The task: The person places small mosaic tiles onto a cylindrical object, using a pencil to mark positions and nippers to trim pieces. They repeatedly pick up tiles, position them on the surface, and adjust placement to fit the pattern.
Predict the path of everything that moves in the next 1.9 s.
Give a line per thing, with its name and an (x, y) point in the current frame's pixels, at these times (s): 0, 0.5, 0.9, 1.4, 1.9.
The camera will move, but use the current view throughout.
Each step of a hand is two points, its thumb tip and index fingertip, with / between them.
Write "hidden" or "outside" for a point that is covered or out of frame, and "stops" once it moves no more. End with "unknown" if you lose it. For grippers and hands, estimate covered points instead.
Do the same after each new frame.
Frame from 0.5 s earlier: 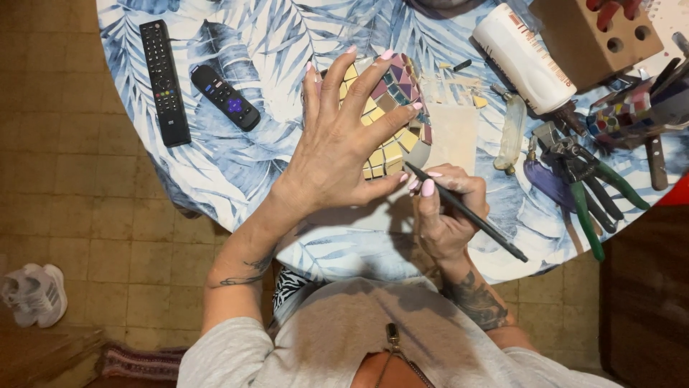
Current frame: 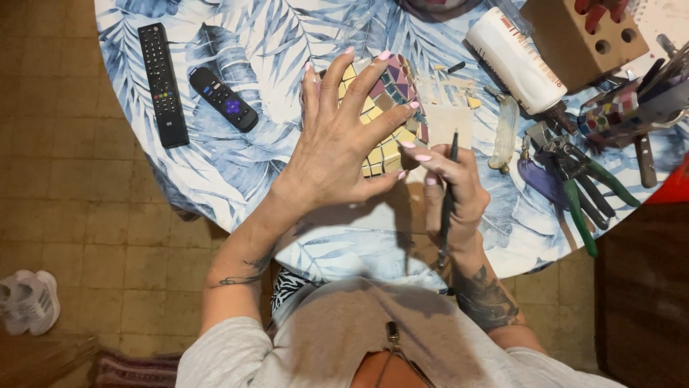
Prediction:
black pencil: (448, 198) (452, 194) (453, 191) (479, 174) (428, 54)
small yellow mosaic tile: (393, 164) (389, 173) (397, 172) (450, 171) (455, 177)
left hand: (399, 168)/(410, 112) (396, 177)/(410, 112) (399, 174)/(413, 113) (410, 176)/(413, 115) (375, 156)/(379, 34)
right hand: (431, 176)/(427, 158) (407, 172)/(430, 161) (408, 171)/(427, 162) (453, 159)/(457, 157) (386, 27)/(396, 52)

